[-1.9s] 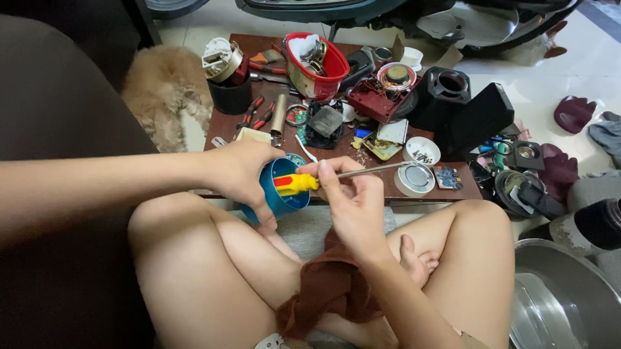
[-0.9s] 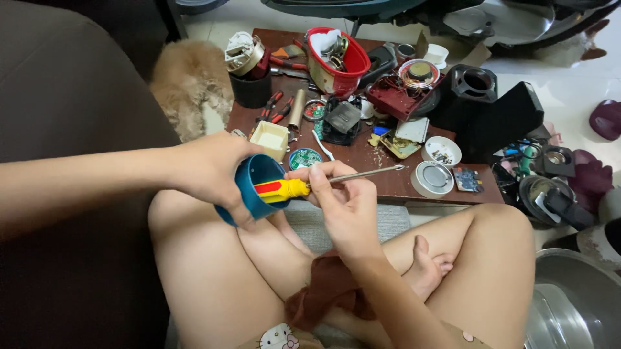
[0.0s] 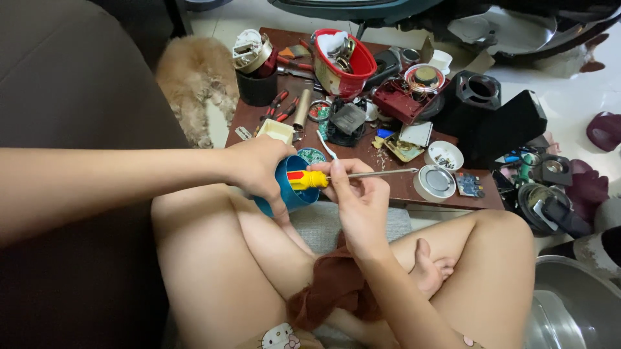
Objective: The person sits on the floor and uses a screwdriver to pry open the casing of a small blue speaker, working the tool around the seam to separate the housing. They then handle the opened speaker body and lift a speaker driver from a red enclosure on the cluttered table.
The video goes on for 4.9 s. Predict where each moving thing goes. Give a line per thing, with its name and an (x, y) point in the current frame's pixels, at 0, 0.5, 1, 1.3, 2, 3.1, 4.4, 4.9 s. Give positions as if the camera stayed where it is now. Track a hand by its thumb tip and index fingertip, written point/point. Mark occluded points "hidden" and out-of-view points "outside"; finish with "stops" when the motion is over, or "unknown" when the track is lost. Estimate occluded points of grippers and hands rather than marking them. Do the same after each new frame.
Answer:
blue cylindrical speaker housing: (290, 185) (284, 189) (253, 188) (258, 186) (280, 170) (292, 194) (298, 179) (295, 187)
yellow and red screwdriver: (343, 176) (342, 179) (325, 179) (333, 179) (347, 174) (329, 185) (335, 176) (335, 178)
left hand: (282, 223)/(287, 174) (271, 223)/(283, 176) (245, 232)/(258, 178) (249, 227)/(265, 177) (267, 204)/(277, 160) (281, 230)/(290, 178) (291, 216)/(298, 159) (290, 223)/(307, 165)
right hand: (338, 163)/(323, 168) (333, 165)/(318, 171) (321, 164)/(305, 170) (330, 164)/(313, 169) (344, 158)/(327, 165) (314, 182)/(314, 181) (325, 170)/(320, 166) (322, 174)/(318, 171)

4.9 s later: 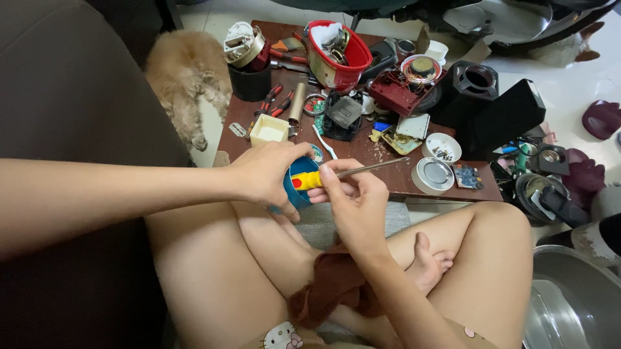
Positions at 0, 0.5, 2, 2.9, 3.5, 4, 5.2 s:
blue cylindrical speaker housing: (298, 184) (299, 185) (304, 190) (305, 190) (300, 188) (307, 190) (301, 198)
left hand: (293, 220)/(310, 161) (291, 217)/(308, 161) (295, 223)/(315, 171) (294, 223)/(317, 171) (295, 219)/(312, 160) (297, 224)/(322, 167) (298, 227)/(314, 168)

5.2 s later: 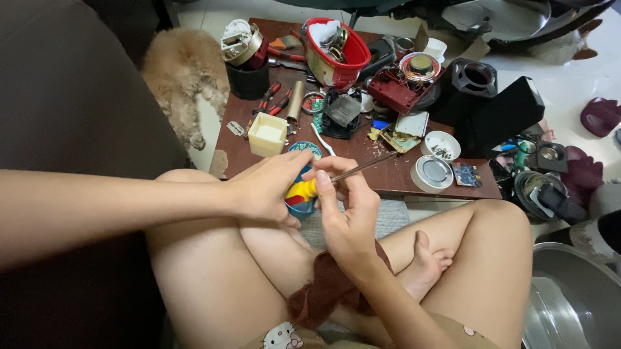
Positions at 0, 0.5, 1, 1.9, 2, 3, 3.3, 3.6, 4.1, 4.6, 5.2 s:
blue cylindrical speaker housing: (300, 198) (296, 188) (296, 194) (286, 205) (285, 204) (286, 205) (287, 204) (287, 204) (287, 204) (276, 201) (273, 222)
left hand: (297, 227)/(313, 168) (290, 221)/(301, 166) (288, 228)/(304, 172) (275, 233)/(302, 184) (276, 233)/(298, 181) (282, 233)/(290, 180) (283, 232)/(290, 178) (282, 231)/(289, 177) (282, 232)/(289, 179) (269, 229)/(286, 177) (265, 250)/(284, 198)
right hand: (320, 173)/(318, 164) (309, 179)/(301, 180) (332, 167)/(318, 171) (375, 163)/(355, 171) (375, 165)/(354, 174) (325, 183)/(320, 183) (331, 179)/(325, 181) (327, 181)/(323, 183) (331, 182)/(325, 183) (332, 186)/(325, 187) (325, 188)/(317, 189)

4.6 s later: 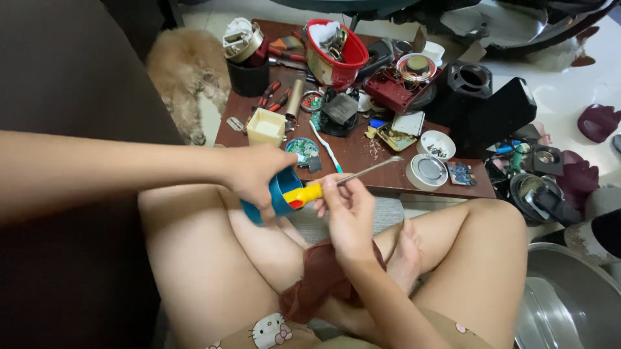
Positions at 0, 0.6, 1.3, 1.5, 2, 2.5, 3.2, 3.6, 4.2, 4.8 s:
blue cylindrical speaker housing: (275, 195) (272, 213) (227, 203) (220, 206) (219, 206) (253, 201) (322, 219) (329, 209) (323, 208) (323, 210)
yellow and red screwdriver: (335, 184) (329, 186) (312, 181) (309, 180) (317, 175) (338, 176) (350, 213) (354, 215) (350, 212) (352, 222)
left hand: (268, 221)/(285, 172) (263, 240)/(282, 191) (217, 238)/(254, 186) (210, 243)/(249, 188) (208, 243)/(248, 186) (243, 235)/(272, 182) (324, 243)/(321, 200) (322, 229)/(328, 191) (325, 229)/(332, 195) (324, 231)/(334, 198)
right hand: (329, 180)/(322, 181) (322, 181)/(314, 182) (312, 176)/(301, 177) (311, 175)/(298, 174) (322, 169)/(309, 169) (338, 168)/(325, 171) (351, 208)/(346, 209) (355, 211)/(348, 210) (331, 210)/(335, 205) (339, 201)/(342, 211)

